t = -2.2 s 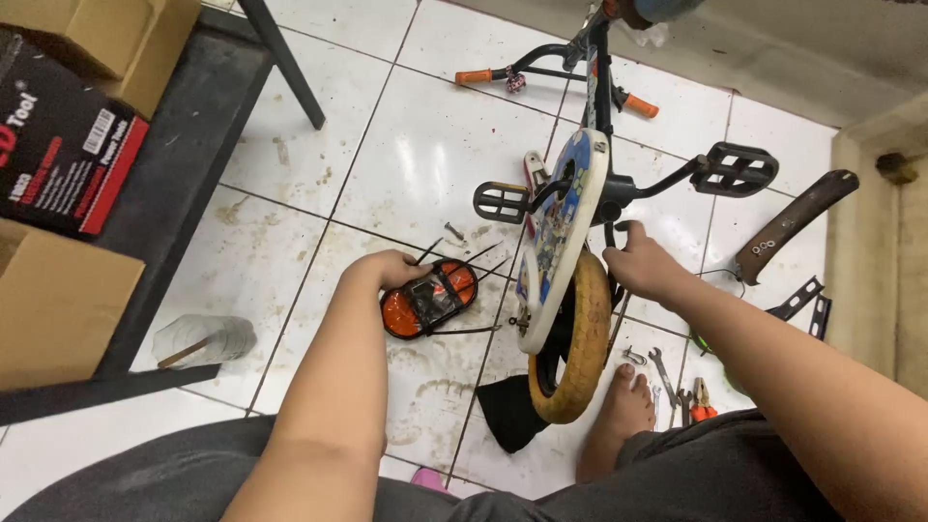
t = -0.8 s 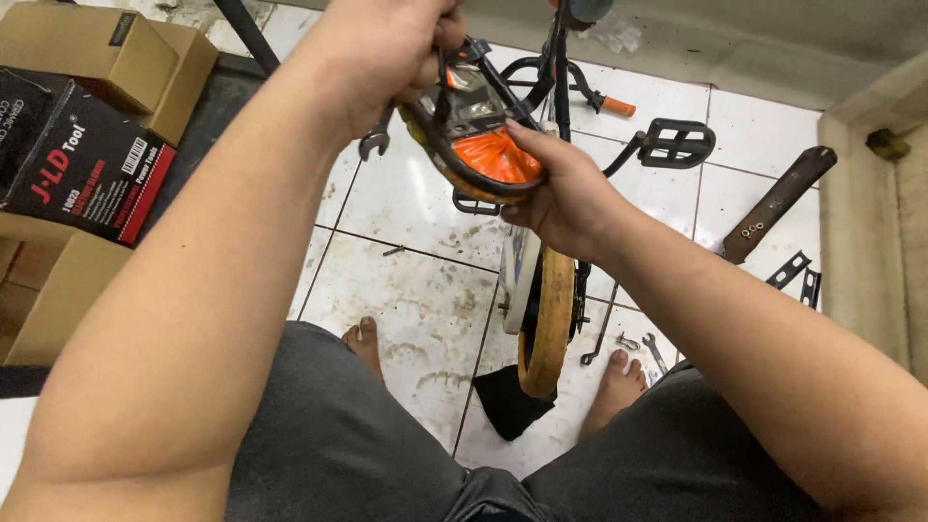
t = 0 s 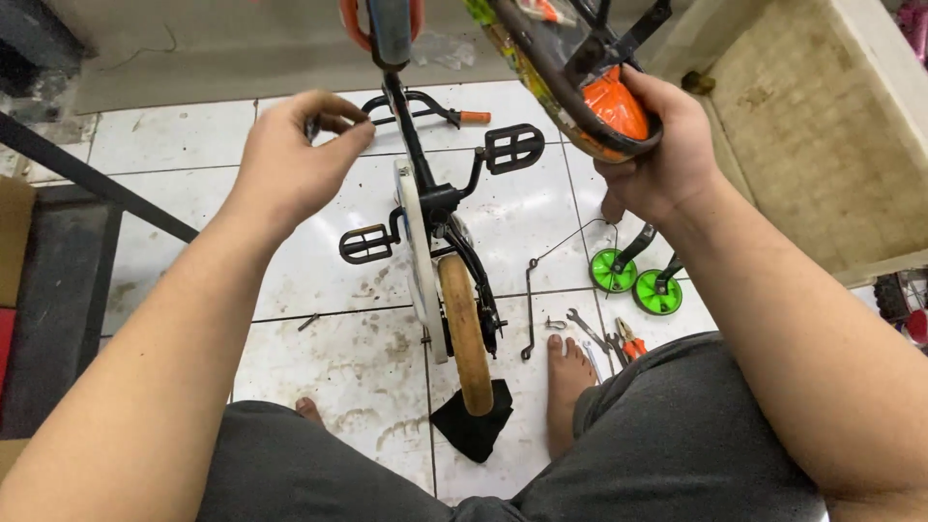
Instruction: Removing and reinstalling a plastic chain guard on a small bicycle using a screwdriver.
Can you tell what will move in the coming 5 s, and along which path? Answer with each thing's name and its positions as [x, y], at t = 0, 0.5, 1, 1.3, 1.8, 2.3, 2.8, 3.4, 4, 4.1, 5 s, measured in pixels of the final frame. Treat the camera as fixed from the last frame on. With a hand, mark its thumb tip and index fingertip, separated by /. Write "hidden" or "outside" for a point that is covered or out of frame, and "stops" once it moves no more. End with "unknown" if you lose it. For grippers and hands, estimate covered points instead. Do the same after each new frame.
orange and black rear rack seat: [577, 75] [660, 53] [553, 181] [548, 195] stops
small open-end wrench: [312, 128] hidden hidden hidden hidden hidden hidden hidden [284, 338] [260, 327] [349, 315]
small metal bolt: [309, 322] [309, 322] [309, 322] [309, 322] [309, 322] [309, 322] [309, 322] [307, 323] [316, 268] hidden hidden
left hand: [368, 127]/[366, 124] [426, 225]/[399, 202] [348, 223]/[319, 220] [322, 232]/[291, 235] [318, 245]/[290, 245] [324, 295]/[316, 301] [307, 337]/[310, 331] [313, 333]/[296, 328] [312, 288]/[319, 293] [310, 287]/[314, 292] [489, 279]/[467, 275]
right hand: [623, 74]/[613, 102] [695, 71]/[674, 81] [568, 192]/[567, 196] [558, 212]/[557, 219] [561, 232]/[571, 224] [515, 227]/[528, 235] [349, 333]/[382, 337] [341, 355]/[360, 352] [295, 274]/[331, 250] [299, 261]/[308, 246] [594, 205]/[608, 204]

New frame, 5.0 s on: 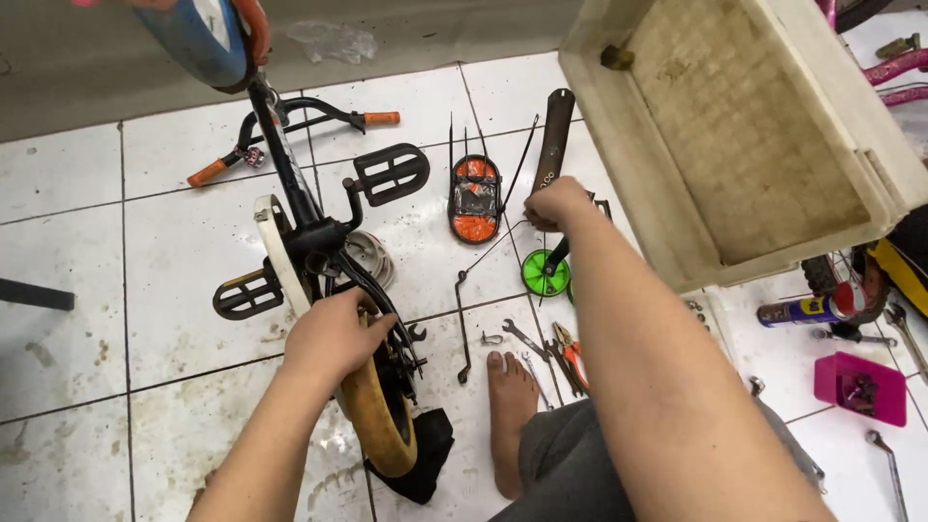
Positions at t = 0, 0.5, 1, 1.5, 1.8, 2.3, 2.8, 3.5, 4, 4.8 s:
white and blue plastic chain guard: [284, 261] [284, 261] [284, 261] [307, 297] [311, 303] [311, 325] [307, 317] [292, 322] [297, 318] [305, 314]
small child's bicycle: [316, 242] [316, 242] [316, 242] [327, 234] [331, 234] [336, 237] [326, 242] [315, 242] [329, 234] [330, 230]
small open-end wrench: [230, 392] [288, 375] hidden hidden hidden hidden hidden hidden hidden hidden
left hand: [395, 324]/[374, 319] [392, 311]/[363, 319] [208, 272]/[197, 276] [272, 244]/[283, 244] [282, 240]/[287, 249] [330, 302]/[281, 244] [326, 300]/[290, 234] [318, 287]/[283, 238] [314, 288]/[287, 248] [317, 269]/[289, 249]
right hand: [520, 209]/[537, 205] [494, 230]/[485, 223] [371, 180]/[389, 126] [380, 133]/[404, 122] [388, 151]/[434, 117] [353, 370]/[391, 316] [353, 382]/[376, 307] [300, 238]/[314, 221] [326, 238]/[323, 218] [330, 237]/[323, 217]

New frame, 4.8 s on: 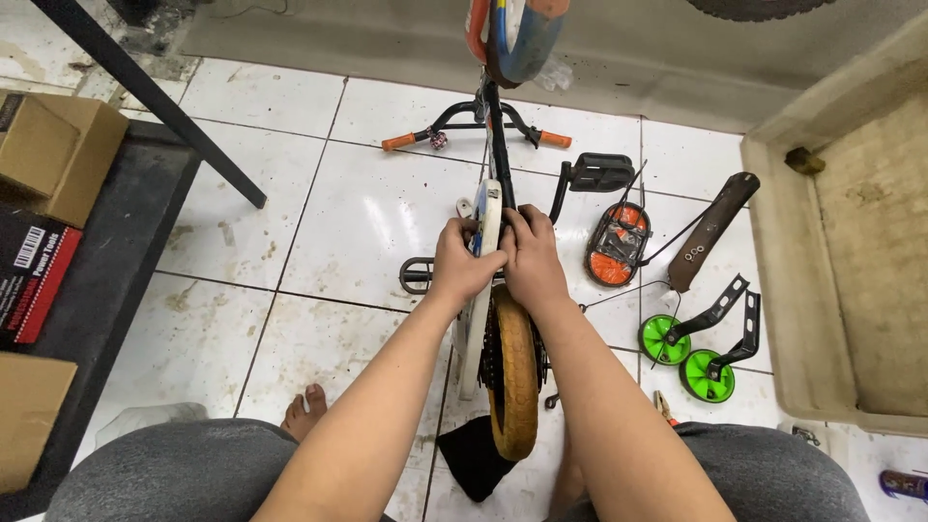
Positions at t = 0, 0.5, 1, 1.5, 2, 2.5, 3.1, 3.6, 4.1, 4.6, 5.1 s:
left hand: [501, 254]/[477, 228] [509, 237]/[481, 210] [511, 232]/[487, 211] [503, 213]/[493, 223] [505, 218]/[494, 225] [494, 167]/[479, 185] [506, 150]/[501, 174] [498, 157]/[499, 167] [488, 178]/[474, 215] [463, 219]/[458, 256] [441, 232]/[466, 265]
right hand: [511, 230]/[508, 211] [511, 226]/[505, 213] [510, 230]/[502, 215] [510, 231]/[501, 211] [513, 232]/[503, 213] [511, 236]/[505, 199] stops

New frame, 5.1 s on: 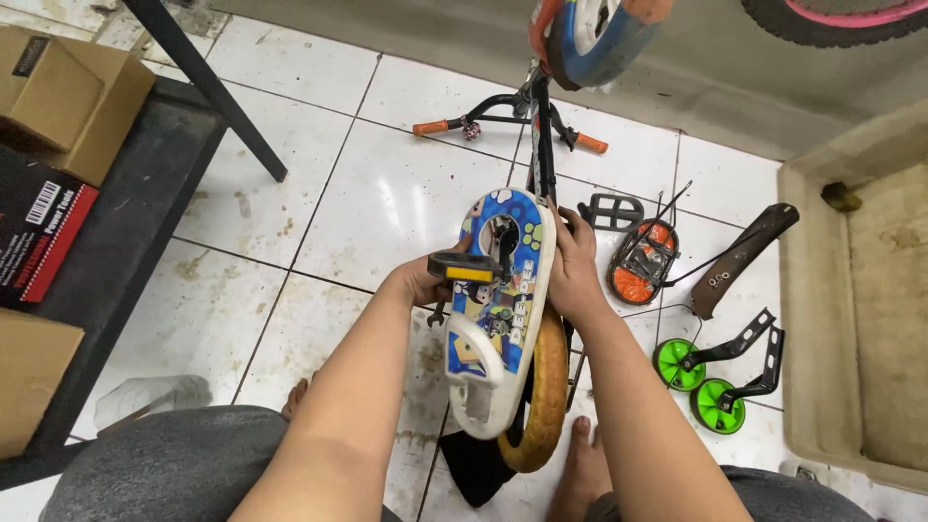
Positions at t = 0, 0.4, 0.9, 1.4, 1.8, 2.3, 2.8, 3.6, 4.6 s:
white and blue plastic chain guard: [499, 309] [464, 304] [465, 310] [505, 329] [486, 311] [475, 300] [473, 318] [466, 315] [509, 320]
left hand: [473, 229]/[492, 266] [462, 209]/[473, 246] [427, 186]/[487, 218] [469, 240]/[502, 248] [465, 219]/[476, 237] [482, 234]/[490, 245] [464, 234]/[477, 246] [475, 228]/[467, 222] [569, 257]/[509, 235]
right hand: [556, 240]/[548, 198] [553, 241]/[545, 201] [550, 235]/[539, 208] [542, 232]/[541, 208] [543, 230]/[534, 198] [546, 235]/[537, 196] [545, 235]/[533, 198] [547, 234]/[535, 202] [535, 226]/[524, 210]

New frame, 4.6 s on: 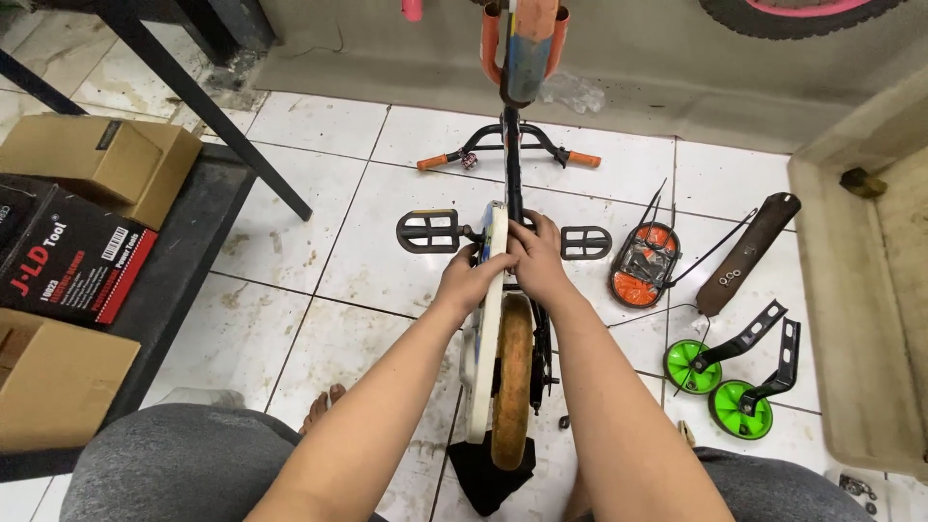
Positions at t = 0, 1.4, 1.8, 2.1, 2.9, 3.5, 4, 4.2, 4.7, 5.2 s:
left hand: [526, 254]/[484, 244] [503, 222]/[505, 225] [502, 220]/[507, 225] [504, 223]/[508, 222] [496, 211]/[496, 218] [487, 258]/[474, 242] [525, 329]/[482, 315] [490, 288]/[454, 297] [471, 263]/[468, 298] [456, 267]/[470, 292]

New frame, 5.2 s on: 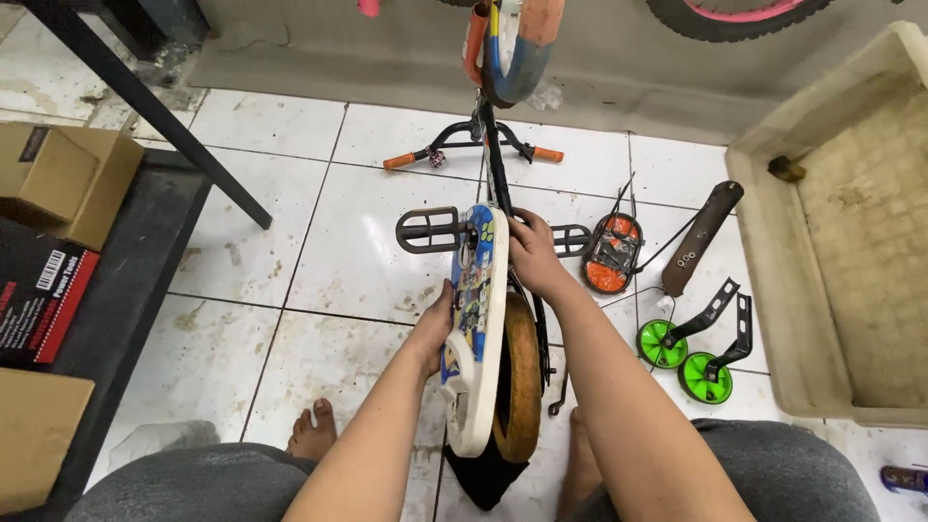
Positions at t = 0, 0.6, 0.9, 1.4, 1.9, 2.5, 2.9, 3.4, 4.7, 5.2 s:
white and blue plastic chain guard: [477, 326] [489, 325] [492, 321] [488, 314] stops
small open-end wrench: [439, 372] [451, 377] [454, 353] [457, 316] [458, 303] [465, 297] [464, 303] [464, 299] [454, 282] hidden
left hand: [458, 269]/[466, 292] [459, 280]/[461, 285] [467, 276]/[468, 294] [472, 231]/[476, 240] [481, 223]/[491, 238] [480, 220]/[486, 237] [464, 246]/[469, 257] [452, 258]/[455, 264] [476, 198]/[474, 199] [489, 192]/[484, 190]
right hand: [513, 241]/[499, 217] [486, 229]/[504, 215] [482, 233]/[505, 215] [483, 222]/[505, 210] [490, 195]/[499, 213] [489, 196]/[497, 212] [489, 197]/[499, 205] [483, 193]/[488, 195] [477, 195]/[500, 204] [481, 211]/[500, 206]

